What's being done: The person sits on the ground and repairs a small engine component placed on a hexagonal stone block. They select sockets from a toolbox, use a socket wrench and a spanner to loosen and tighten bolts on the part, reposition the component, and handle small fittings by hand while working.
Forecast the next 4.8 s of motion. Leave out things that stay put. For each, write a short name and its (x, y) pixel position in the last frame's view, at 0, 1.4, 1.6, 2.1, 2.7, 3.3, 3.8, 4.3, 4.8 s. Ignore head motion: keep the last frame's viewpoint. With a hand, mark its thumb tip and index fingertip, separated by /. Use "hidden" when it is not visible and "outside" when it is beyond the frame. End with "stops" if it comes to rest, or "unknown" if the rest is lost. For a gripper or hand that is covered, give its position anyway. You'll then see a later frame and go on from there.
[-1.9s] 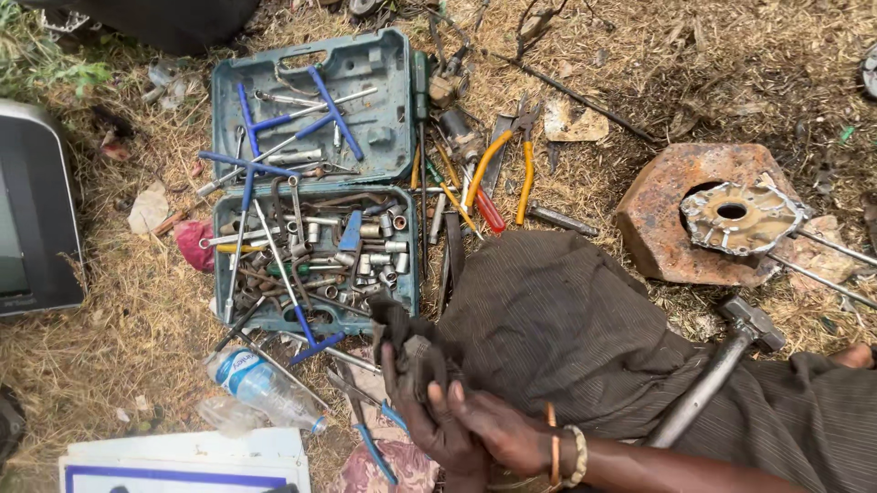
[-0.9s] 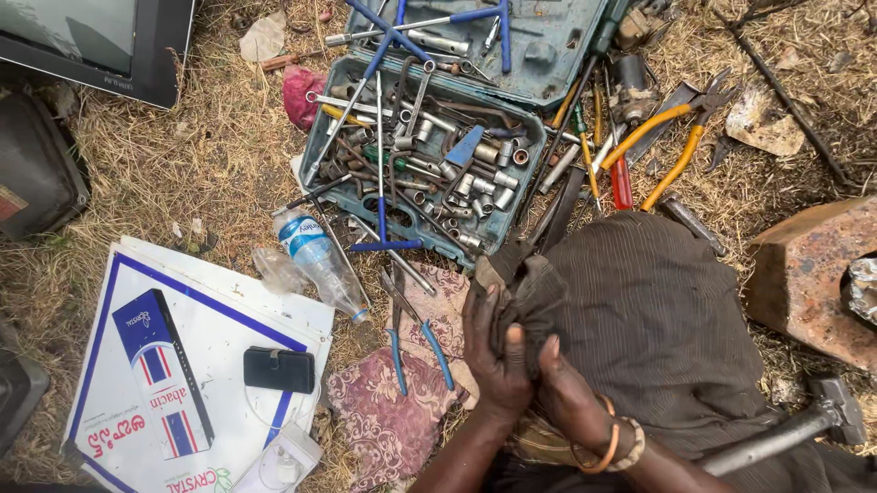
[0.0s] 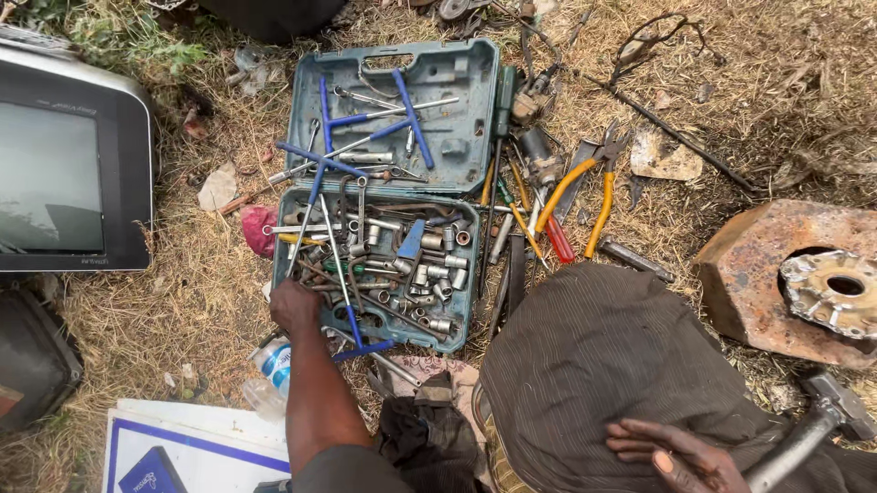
left hand: (310, 278)/(295, 283) outside outside outside outside outside outside outside outside
right hand: (664, 453)/(633, 423) outside outside outside outside outside outside outside outside

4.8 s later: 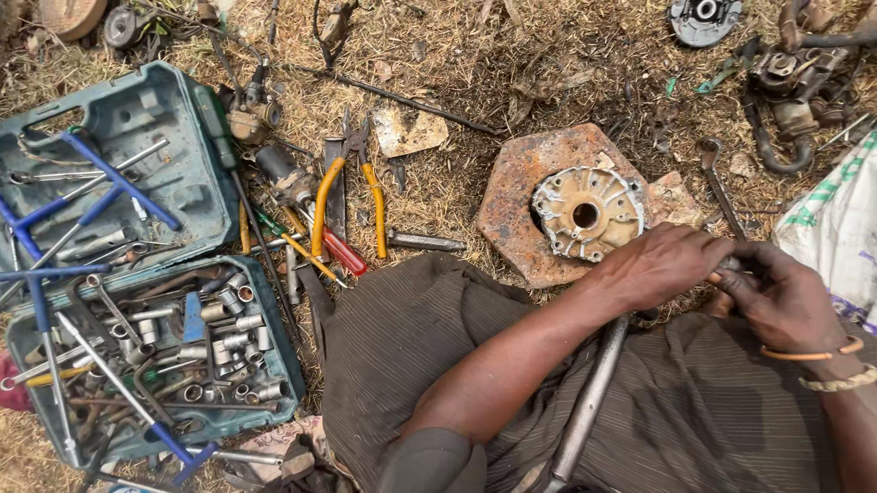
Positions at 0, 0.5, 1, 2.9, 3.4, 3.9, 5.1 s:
cylindrical stud extractor socket: (728, 266) (705, 255) (704, 250) hidden hidden hidden (687, 232)
aluminium engine casing: (588, 214) (570, 217) (561, 224) hidden hidden (586, 212) (542, 224)
long offset ring spanner: (724, 199) (724, 199) (724, 199) hidden hidden hidden (691, 206)
left hand: (709, 263)/(725, 246) (677, 253)/(700, 232) (691, 273)/(691, 233) unknown
right hand: (715, 280)/(722, 254) (718, 244)/(695, 249) (694, 260)/(688, 238) unknown

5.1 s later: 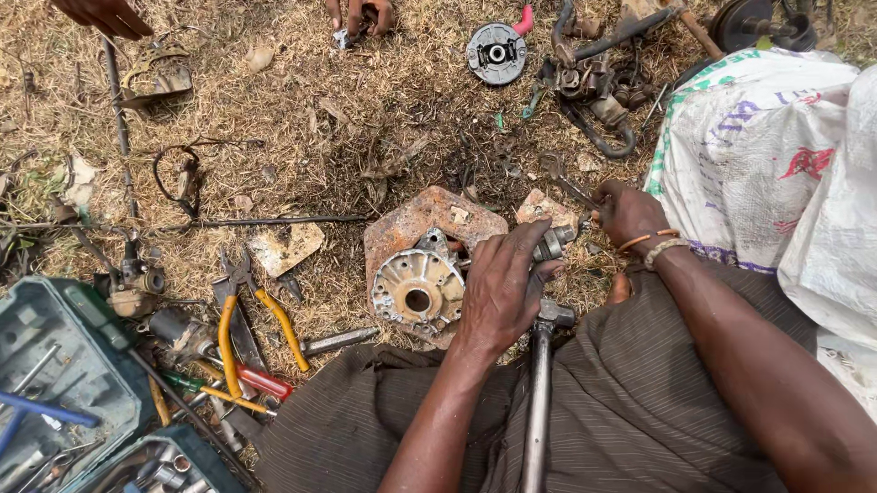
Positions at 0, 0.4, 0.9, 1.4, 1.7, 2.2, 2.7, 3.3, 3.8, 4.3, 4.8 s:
cylindrical stud extractor socket: (552, 242) (550, 246) (553, 257) (554, 264) (560, 265) (549, 259) (547, 237) (515, 208) (532, 231) (537, 255) (536, 254)
aluminium engine casing: (418, 290) (419, 290) (421, 285) (423, 284) (423, 289) (401, 283) (402, 282) (385, 279) (386, 273) (396, 255) (395, 260)
long offset ring spanner: (582, 196) (668, 141) (655, 150) (603, 162) (609, 147) (594, 158) (590, 98) (643, 140) (692, 176) (696, 268) (613, 349)
long threaded metal stud: hidden hidden hidden hidden hidden (513, 261) (509, 244) (482, 216) (496, 233) (501, 250) (503, 250)
left hand: (541, 270)/(545, 217) (532, 273)/(541, 222) (543, 277)/(546, 234) (543, 288)/(550, 240) (544, 290)/(552, 245) (492, 241)/(464, 213) (473, 222)/(455, 201) (453, 222)/(433, 187) (453, 223)/(429, 188) (467, 215)/(440, 192) (472, 223)/(443, 196)
right hand: (599, 210)/(600, 205) (680, 129)/(655, 128) (684, 108)/(644, 119) (622, 122)/(588, 128) (632, 113)/(595, 130) (596, 105)/(578, 118) (562, 70)/(567, 92) (606, 109)/(611, 138) (765, 202)/(686, 195) (876, 308)/(728, 278) (679, 451)/(639, 399)

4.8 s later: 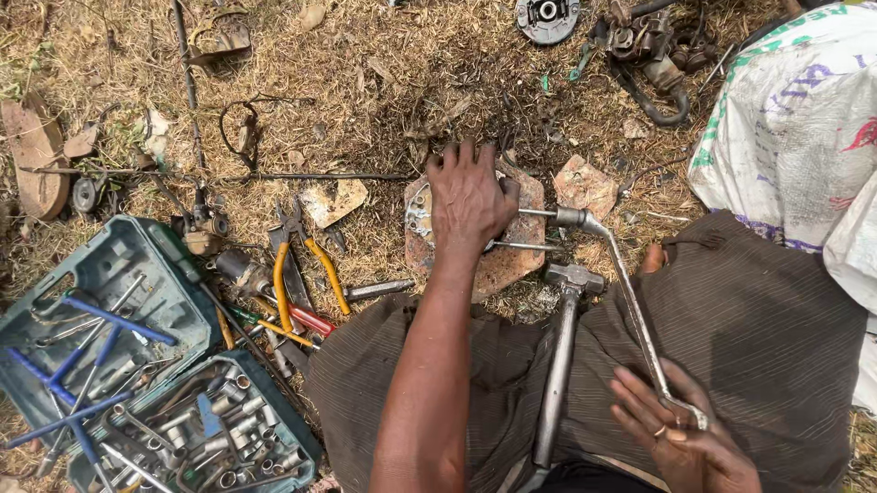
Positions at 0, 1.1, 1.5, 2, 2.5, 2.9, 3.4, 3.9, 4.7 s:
cylindrical stud extractor socket: (570, 218) (672, 139) (655, 134) (651, 115) (635, 138) (656, 101) (632, 93) (663, 132) (558, 89)
aluminium engine casing: (432, 216) (494, 188) (484, 190) (491, 187) (472, 197) (499, 191) (498, 194) (505, 199) (511, 185)
long offset ring spanner: (639, 315) (769, 236) (773, 228) (765, 195) (753, 166) (784, 84) (763, 72) (736, 33) (706, 110)
long threaded metal stud: (537, 212) (602, 164) (585, 163) (584, 156) (571, 174) (600, 153) (580, 150) (603, 174) (522, 149)
left hand: (508, 184)/(482, 156) (506, 169)/(489, 180) (488, 171)/(481, 184) (480, 159)/(478, 178) (454, 174)/(455, 192) (488, 170)/(488, 188) (489, 174)/(483, 182) (496, 188)/(493, 199) (480, 155)/(488, 165)
right hand: (693, 414)/(659, 364) (774, 359)/(767, 307) (775, 350)/(775, 293) (778, 303)/(769, 274) (756, 215)/(745, 200) (823, 129)/(828, 109) (839, 92)/(860, 83) outside (861, 156)/(780, 156)

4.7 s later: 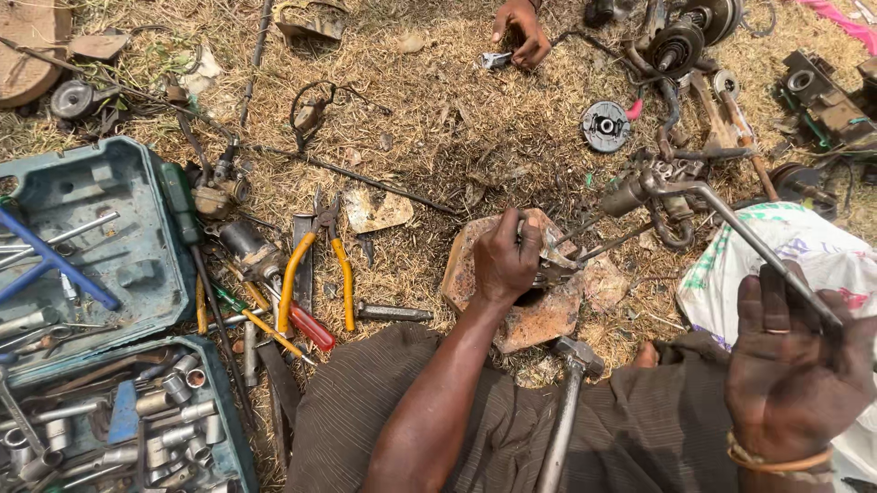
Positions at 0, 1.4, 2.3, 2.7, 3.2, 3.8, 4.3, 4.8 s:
cylindrical stud extractor socket: (628, 193) (644, 214) (671, 280) (686, 263) (673, 284) (671, 276) (658, 279) (675, 259)
aluminium engine casing: (545, 257) (543, 267) (563, 264) stops
long offset ring spanner: (761, 249) (627, 357) (563, 374) stops
long threaded metal stud: (578, 230) (585, 240) (607, 270) (613, 265) (607, 272) (606, 266) stops
left hand: (529, 223)/(526, 234) (537, 220)/(532, 234) (567, 231)/(559, 237) (568, 229)/(559, 232) (564, 231)/(557, 237) stops
right hand: (860, 318)/(806, 301) (606, 349)/(615, 330) (648, 319)/(648, 249) (672, 296)/(680, 243) (667, 293)/(665, 266) (657, 299)/(665, 251) (649, 295)/(647, 232) (657, 279)/(664, 240)

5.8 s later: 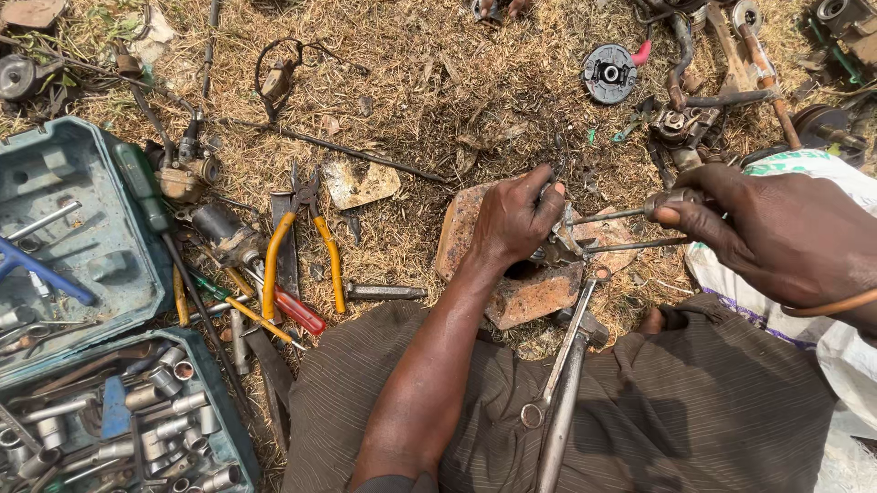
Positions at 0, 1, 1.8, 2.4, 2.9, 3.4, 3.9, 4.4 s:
cylindrical stud extractor socket: (674, 207) (615, 286) (615, 286) (615, 286) (615, 286) (615, 286) (623, 278) (537, 300)
aluminium engine casing: (559, 230) (559, 230) (539, 220) (540, 234) (537, 232) (531, 232) (542, 234) (544, 231)
left hand: (557, 184)/(546, 200) (557, 185)/(548, 198) (509, 171)/(509, 191) (521, 181)/(517, 201) (514, 179)/(513, 199) (508, 182)/(507, 200) (521, 180)/(519, 199) (524, 181)/(523, 197)
right hand: (677, 235)/(684, 200) (679, 230)/(690, 213) (630, 301)/(623, 268) (660, 297)/(656, 284) outside (798, 363)/(816, 340) (631, 285)/(631, 284) (557, 323)/(559, 293)

